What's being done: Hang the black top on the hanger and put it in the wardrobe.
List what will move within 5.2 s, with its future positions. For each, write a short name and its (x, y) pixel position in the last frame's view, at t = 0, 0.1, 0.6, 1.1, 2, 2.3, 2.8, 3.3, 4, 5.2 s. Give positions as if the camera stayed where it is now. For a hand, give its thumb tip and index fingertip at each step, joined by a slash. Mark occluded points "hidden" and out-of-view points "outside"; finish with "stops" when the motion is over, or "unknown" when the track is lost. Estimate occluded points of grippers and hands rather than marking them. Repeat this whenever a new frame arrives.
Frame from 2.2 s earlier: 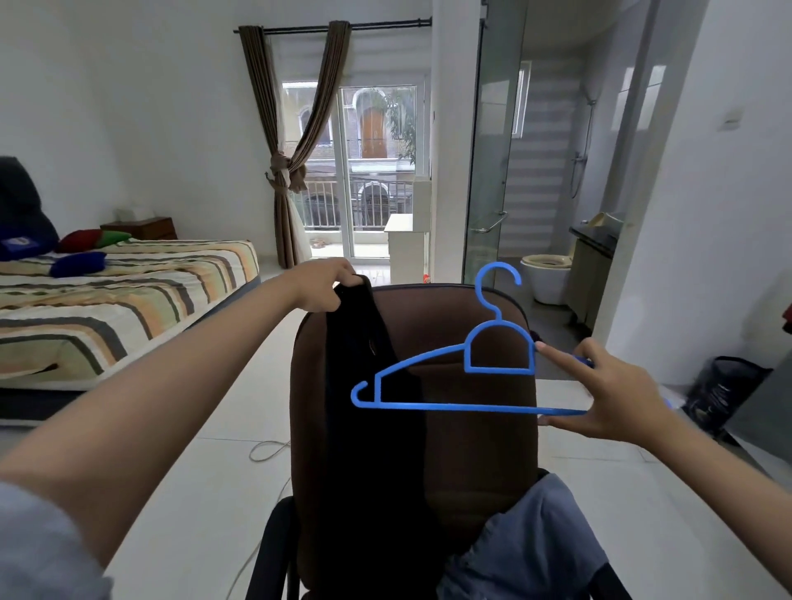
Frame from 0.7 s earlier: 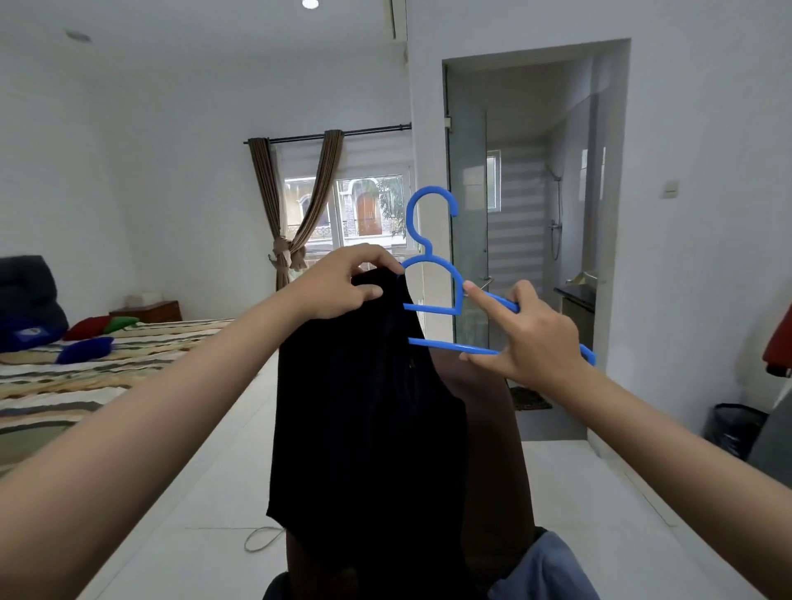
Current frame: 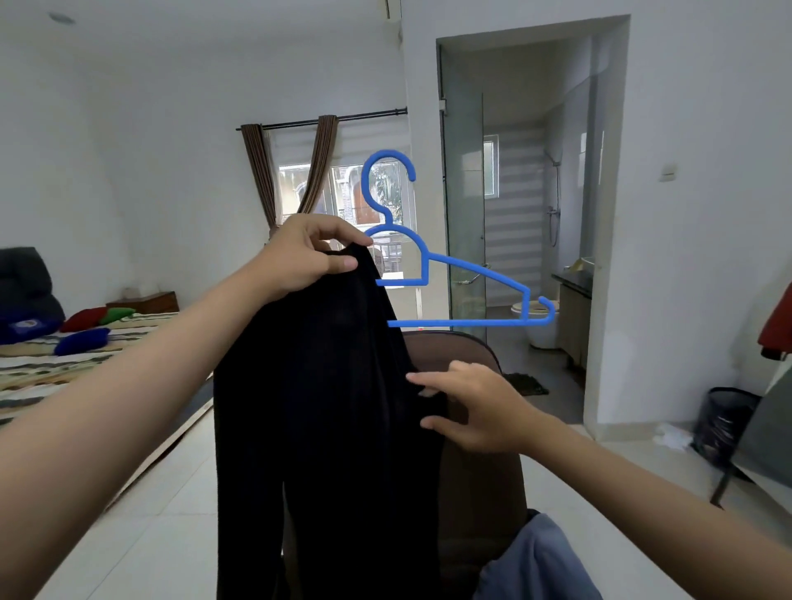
black long-sleeved top: (332, 433) (332, 435) (355, 439) (412, 451) (399, 447) (416, 438) (450, 433) (449, 466) outside hidden
blue plastic hanger: (398, 270) (389, 262) (350, 278) (419, 286) (401, 283) (403, 276) (442, 282) (441, 298) (445, 328) hidden
left hand: (355, 265)/(372, 243) (345, 260)/(359, 237) (302, 282)/(323, 268) (374, 288)/(392, 270) (307, 304)/(321, 284) (312, 296)/(315, 281) (354, 305)/(357, 288) (358, 337)/(360, 317) (202, 394)/(232, 367) unknown
right hand: (423, 420)/(410, 376) (429, 434)/(429, 408) (502, 341)/(498, 339) (482, 304)/(489, 291) (469, 287)/(460, 274) (467, 274)/(460, 259) (459, 294)/(457, 263) (417, 332)/(420, 281) (383, 373)/(386, 277) unknown

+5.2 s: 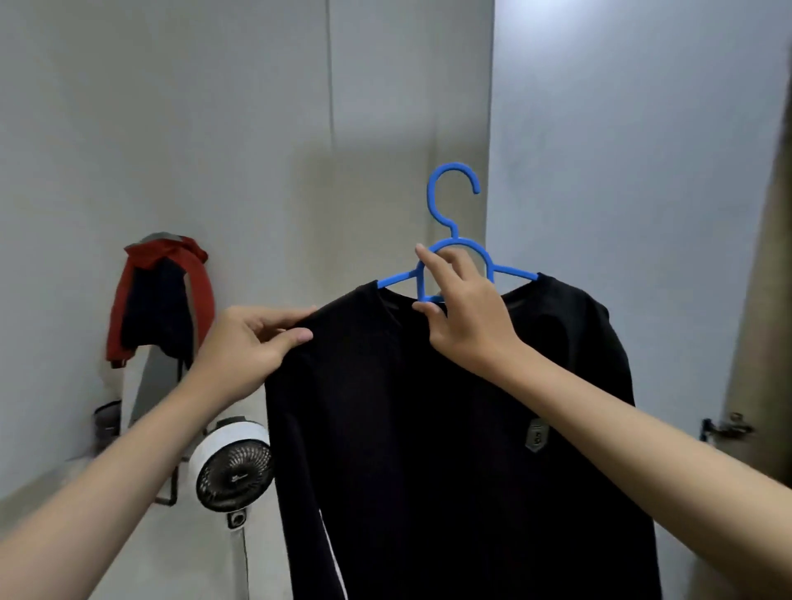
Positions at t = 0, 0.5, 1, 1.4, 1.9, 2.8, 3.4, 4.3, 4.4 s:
black long-sleeved top: (458, 452) (577, 437) (635, 393) outside outside (786, 362) outside outside outside
blue plastic hanger: (454, 266) (607, 248) (658, 188) (790, 167) outside (727, 154) outside outside outside
left hand: (310, 332)/(326, 310) (493, 308)/(509, 292) (592, 245)/(605, 227) (738, 223)/(754, 203) (772, 223)/(784, 207) (718, 205)/(733, 185) outside outside outside
right hand: (419, 309)/(419, 252) (594, 291)/(601, 237) (737, 232)/(762, 164) outside outside outside outside outside outside

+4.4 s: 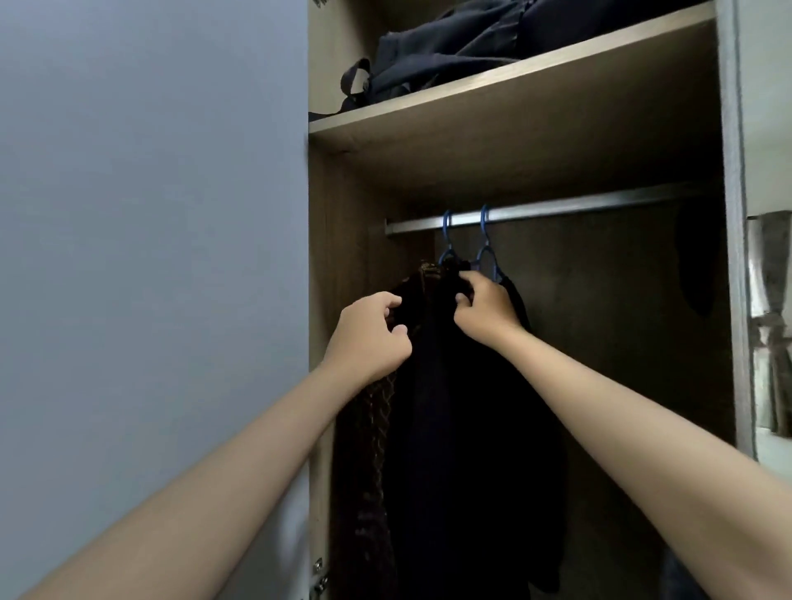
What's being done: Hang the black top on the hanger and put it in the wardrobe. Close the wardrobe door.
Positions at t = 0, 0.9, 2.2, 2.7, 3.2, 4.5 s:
white wardrobe door: (155, 297) outside (508, 448) (469, 402) (448, 405) hidden

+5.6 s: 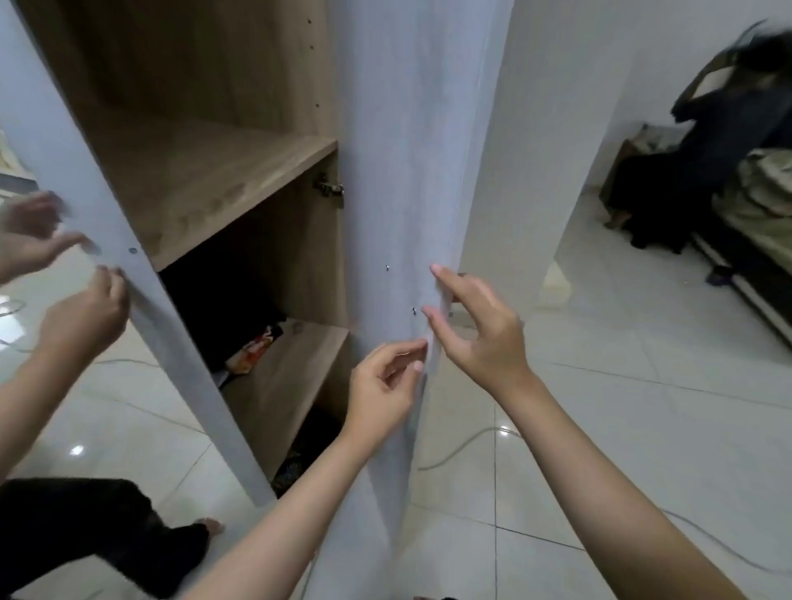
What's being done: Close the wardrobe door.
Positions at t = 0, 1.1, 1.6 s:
white wardrobe door: (402, 235) (459, 133) (440, 141)
left hand: (419, 364)/(425, 346) (496, 216)/(495, 165) (525, 228)/(509, 190)
right hand: (430, 305)/(440, 262) (547, 195)/(569, 156) (567, 216)/(583, 184)

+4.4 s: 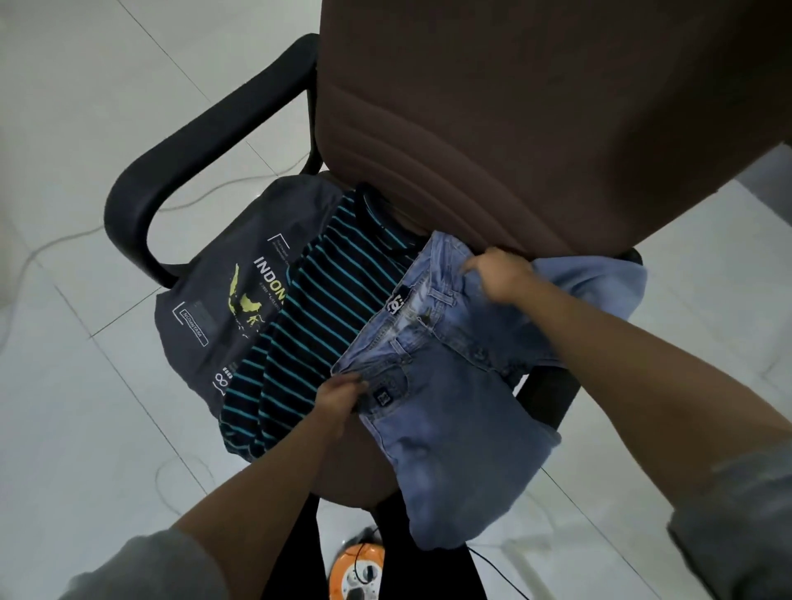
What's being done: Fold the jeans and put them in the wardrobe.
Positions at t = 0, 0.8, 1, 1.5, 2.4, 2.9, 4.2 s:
blue jeans: (470, 377) (406, 530) outside hidden hidden hidden hidden
left hand: (366, 388)/(365, 383) (305, 394)/(293, 324) unknown
right hand: (488, 280)/(463, 269) (439, 427)/(341, 327) unknown

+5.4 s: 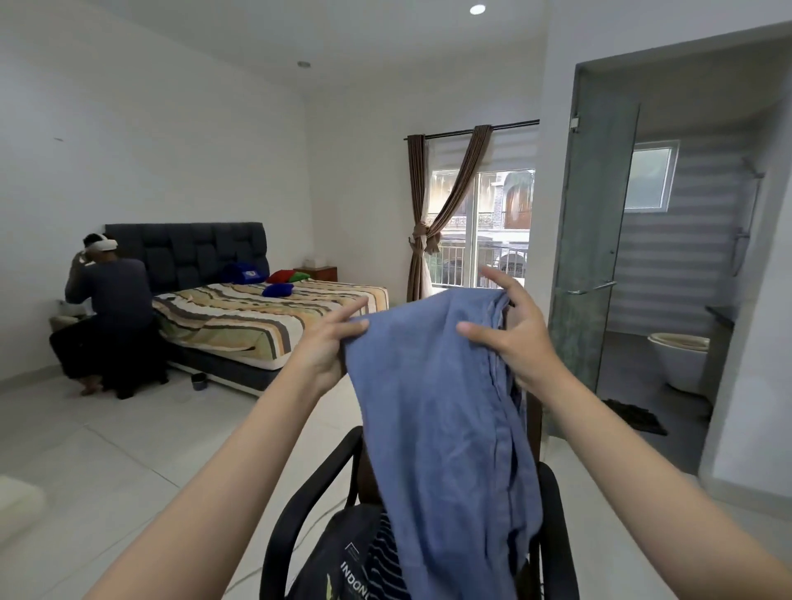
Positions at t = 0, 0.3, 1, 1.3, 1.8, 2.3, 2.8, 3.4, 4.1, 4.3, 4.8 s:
blue jeans: (445, 427) (443, 434) (449, 452) (447, 445) (440, 427) (433, 419) (425, 408) (406, 423) (350, 406) (363, 403) (430, 379)
left hand: (374, 326)/(373, 295) (387, 340)/(383, 292) (404, 349)/(403, 294) (408, 339)/(397, 288) (398, 327)/(401, 294) (415, 303)/(418, 261) (404, 302)/(420, 261) (380, 302)/(397, 258) (335, 273)/(345, 230) (315, 273)/(316, 235) (288, 285)/(282, 257)
right hand: (459, 328)/(475, 276) (499, 309)/(512, 289) (489, 316)/(514, 281) (501, 317)/(529, 279) (487, 335)/(499, 303) (493, 331)/(497, 302) (497, 323)/(510, 302) (464, 350)/(496, 313) (395, 368)/(415, 322) (392, 337)/(393, 305) (416, 253)/(431, 201)

